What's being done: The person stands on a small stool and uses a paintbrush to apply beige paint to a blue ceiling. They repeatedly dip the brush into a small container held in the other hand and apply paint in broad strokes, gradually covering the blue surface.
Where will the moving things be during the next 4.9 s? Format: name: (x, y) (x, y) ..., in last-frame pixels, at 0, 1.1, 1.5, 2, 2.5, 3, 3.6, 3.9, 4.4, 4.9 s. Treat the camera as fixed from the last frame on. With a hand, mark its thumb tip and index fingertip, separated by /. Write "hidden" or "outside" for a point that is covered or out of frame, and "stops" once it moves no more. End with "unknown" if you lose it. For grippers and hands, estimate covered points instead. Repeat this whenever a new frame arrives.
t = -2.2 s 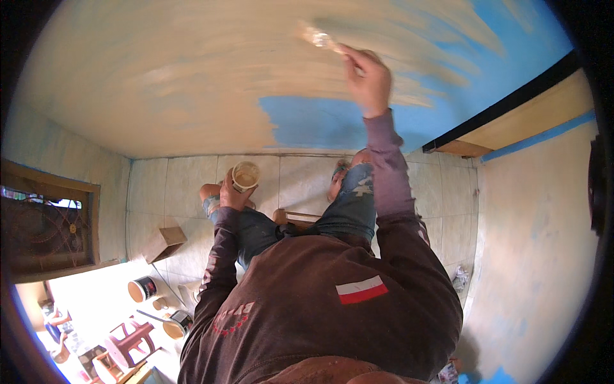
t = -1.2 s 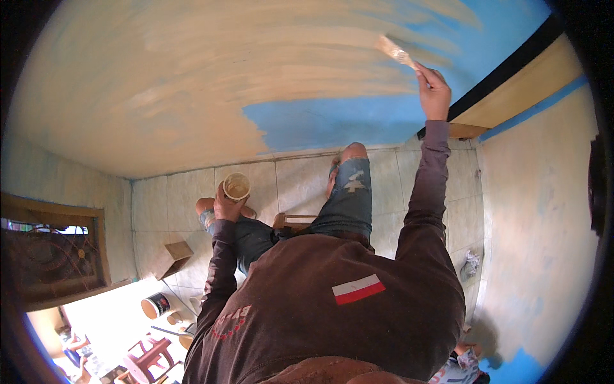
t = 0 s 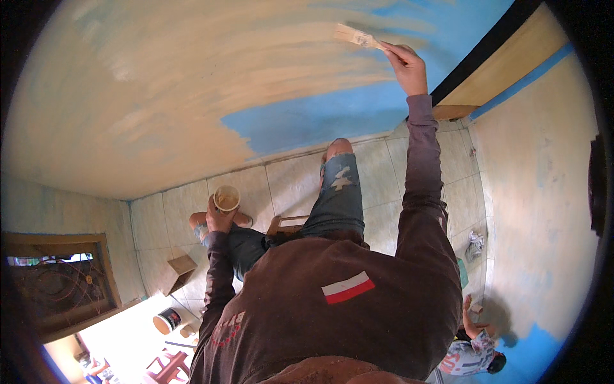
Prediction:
paintbrush with orange-tipped handle: (366, 40) (249, 58) (256, 44) (377, 39) (425, 56) (375, 48) (436, 62) (381, 49) (420, 50) (443, 56)
right hand: (389, 52)/(386, 42) (278, 59)/(270, 52) (281, 47)/(274, 42) (392, 48)/(389, 40) (436, 67)/(436, 60) (393, 58)/(391, 49) (443, 76)/(445, 69) (400, 62)/(399, 52) (432, 61)/(433, 54) (439, 69)/(442, 64)

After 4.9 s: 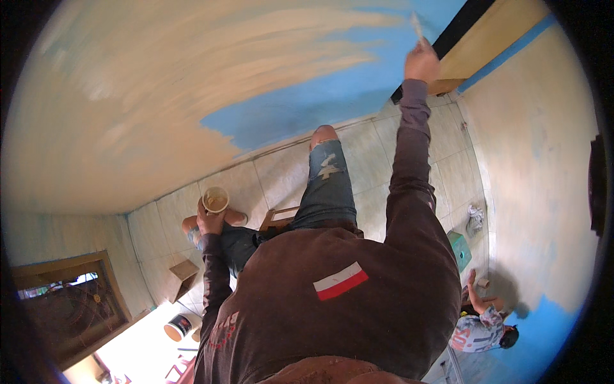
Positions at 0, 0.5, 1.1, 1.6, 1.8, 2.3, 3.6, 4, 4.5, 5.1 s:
paintbrush with orange-tipped handle: (419, 31) (353, 26) (333, 21) (257, 141) (256, 149) (252, 162) (263, 149) (281, 53) (311, 2) (355, 1)
small plastic cup of beige paint: (215, 200) (214, 199) (215, 199) (234, 174) (243, 169) (249, 164) (242, 160) (229, 95) (220, 111) (207, 194)
left hand: (225, 208)/(201, 197) (226, 207)/(201, 196) (227, 206)/(203, 197) (248, 186)/(217, 164) (256, 184)/(227, 154) (258, 183)/(232, 148) (253, 173)/(227, 147) (248, 102)/(213, 82) (236, 116)/(207, 99) (217, 201)/(196, 189)
right hand: (415, 44)/(418, 40) (351, 36)/(354, 28) (359, 37)/(357, 31) (278, 131)/(278, 126) (269, 141)/(271, 134) (255, 163)/(255, 160) (284, 144)/(284, 141) (313, 61)/(305, 60) (335, 11)/(334, 5) (378, 19)/(375, 8)

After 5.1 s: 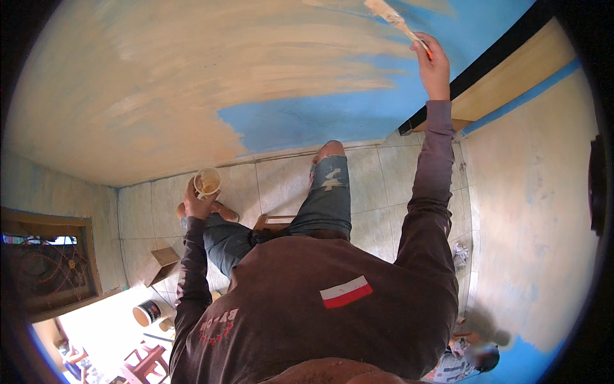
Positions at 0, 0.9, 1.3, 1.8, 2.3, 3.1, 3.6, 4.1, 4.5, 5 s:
paintbrush with orange-tipped handle: (397, 22) (433, 36) (377, 4) outside (402, 4) (392, 10) (330, 5) (374, 15) (445, 42) (393, 20)
right hand: (416, 43)/(415, 32) (452, 58)/(445, 41) (401, 25)/(397, 11) outside (423, 23)/(419, 10) (414, 26)/(409, 15) (362, 22)/(350, 7) (399, 32)/(390, 20) (458, 60)/(456, 48) (414, 36)/(409, 25)

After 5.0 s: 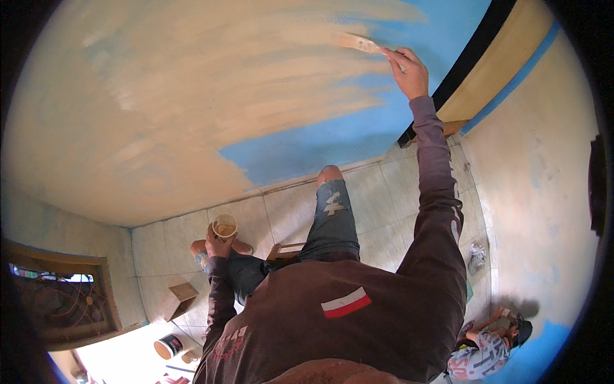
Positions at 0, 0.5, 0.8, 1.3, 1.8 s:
paintbrush with orange-tipped handle: (367, 46) (427, 60) (368, 25) (363, 25) (426, 44)
right hand: (390, 58)/(383, 49) (441, 74)/(439, 64) (394, 41)/(390, 30) (388, 36)/(381, 26) (441, 58)/(438, 48)

